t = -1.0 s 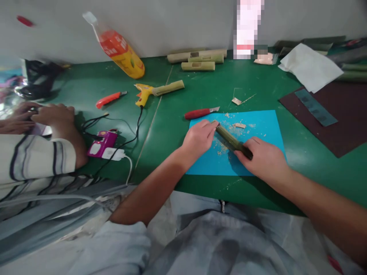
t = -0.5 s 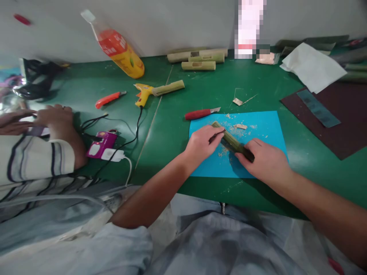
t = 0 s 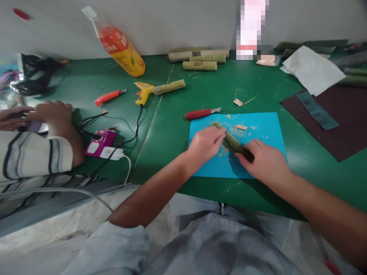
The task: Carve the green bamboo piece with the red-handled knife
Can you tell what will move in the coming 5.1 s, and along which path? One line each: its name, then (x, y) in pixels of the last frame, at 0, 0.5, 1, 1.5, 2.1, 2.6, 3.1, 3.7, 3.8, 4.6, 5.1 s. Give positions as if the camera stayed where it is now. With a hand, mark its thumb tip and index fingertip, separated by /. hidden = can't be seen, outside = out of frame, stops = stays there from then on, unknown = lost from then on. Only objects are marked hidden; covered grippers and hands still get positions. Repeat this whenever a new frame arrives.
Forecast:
small dark sandpaper piece: (217, 139) (213, 130) (222, 143) (219, 139) (216, 136) (208, 129) (210, 132) (210, 132) (214, 138) (217, 142) (219, 144)

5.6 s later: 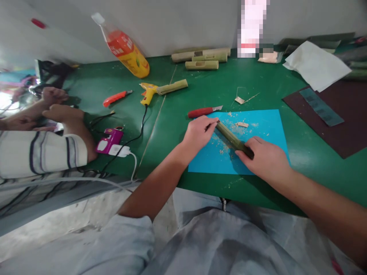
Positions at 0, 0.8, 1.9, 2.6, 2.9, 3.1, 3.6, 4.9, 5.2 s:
small dark sandpaper piece: (209, 127) (215, 140) (211, 135) (208, 130) (205, 124) (206, 124) (207, 125) (218, 126) (216, 127)
left hand: (219, 128)/(223, 125) (223, 134)/(226, 132) (223, 136)/(226, 133) (215, 128)/(219, 124) (216, 121)/(217, 121) (217, 122)/(218, 122) (217, 124)/(218, 121) (223, 133)/(220, 128) (221, 130)/(220, 123)

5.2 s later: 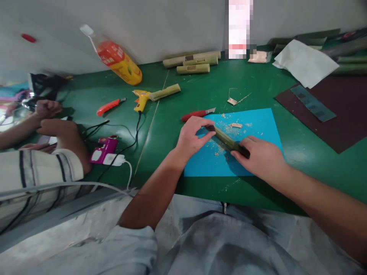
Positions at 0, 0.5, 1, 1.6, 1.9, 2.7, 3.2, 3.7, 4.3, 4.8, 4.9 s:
small dark sandpaper piece: (210, 128) (206, 128) (205, 130) (201, 130) (201, 130) (201, 129) (201, 129) (198, 127) (203, 130) (204, 130) (208, 132)
left hand: (215, 131)/(213, 125) (213, 128)/(213, 123) (213, 129)/(214, 128) (213, 131)/(211, 127) (213, 131)/(209, 129) (213, 130)/(210, 128) (211, 128)/(207, 129) (208, 125)/(205, 124) (213, 129)/(210, 133) stops

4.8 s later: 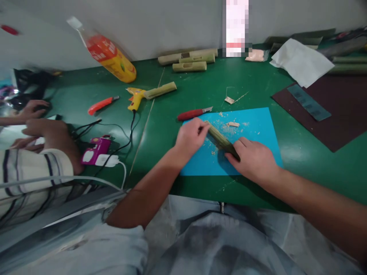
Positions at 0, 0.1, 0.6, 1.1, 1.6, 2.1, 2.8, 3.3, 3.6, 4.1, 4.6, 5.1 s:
small dark sandpaper piece: (201, 129) (205, 132) (205, 131) (203, 126) (199, 126) (206, 133) (210, 139) (210, 139) (202, 128) (204, 126) (205, 130) (207, 130)
left hand: (211, 129)/(208, 133) (212, 130)/(208, 134) (213, 130)/(209, 135) (214, 129)/(211, 135) (212, 129)/(208, 134) (216, 131)/(212, 136) (217, 132)/(212, 137) (213, 128)/(209, 132) (213, 128)/(210, 133) (216, 130)/(214, 136) stops

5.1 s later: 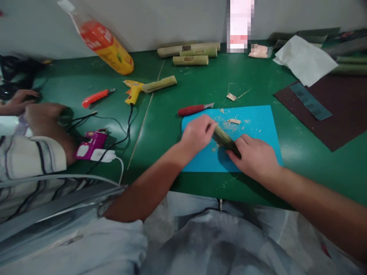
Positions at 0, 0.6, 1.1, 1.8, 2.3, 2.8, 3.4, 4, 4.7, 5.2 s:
green bamboo piece: (223, 138) (226, 136) (232, 132) (233, 131) (233, 135) (233, 134) (234, 134) (229, 126) (233, 131) (232, 130)
small dark sandpaper piece: (209, 127) (209, 118) (209, 109) (204, 114) (206, 119) (208, 117) (205, 115) (206, 112) (207, 118) (207, 116)
left hand: (219, 129)/(216, 134) (221, 79)/(217, 87) (212, 104)/(214, 108) (213, 115)/(214, 111) (213, 118)/(213, 117) (215, 121)/(217, 110) (215, 117)/(216, 109) (215, 114)/(215, 112) (215, 116)/(219, 114) (216, 116)/(216, 112)
right hand: (230, 149)/(237, 150) (233, 146)/(243, 147) (241, 139)/(243, 135) (242, 140)/(243, 135) (238, 146)/(240, 139) (239, 145)/(241, 138) (240, 143)/(241, 136) (238, 135)/(243, 132) (239, 140)/(244, 138) (238, 140)/(243, 138)

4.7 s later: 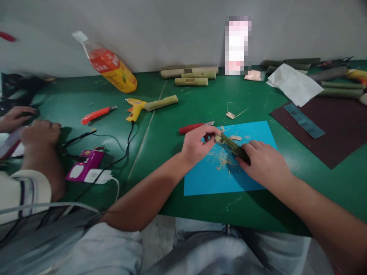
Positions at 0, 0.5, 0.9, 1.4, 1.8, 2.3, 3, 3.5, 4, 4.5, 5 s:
right hand: (239, 157)/(244, 155) (239, 157)/(243, 154) (239, 158)/(243, 154) (238, 156)/(242, 153) (243, 152)/(243, 145) (237, 158)/(238, 154) stops

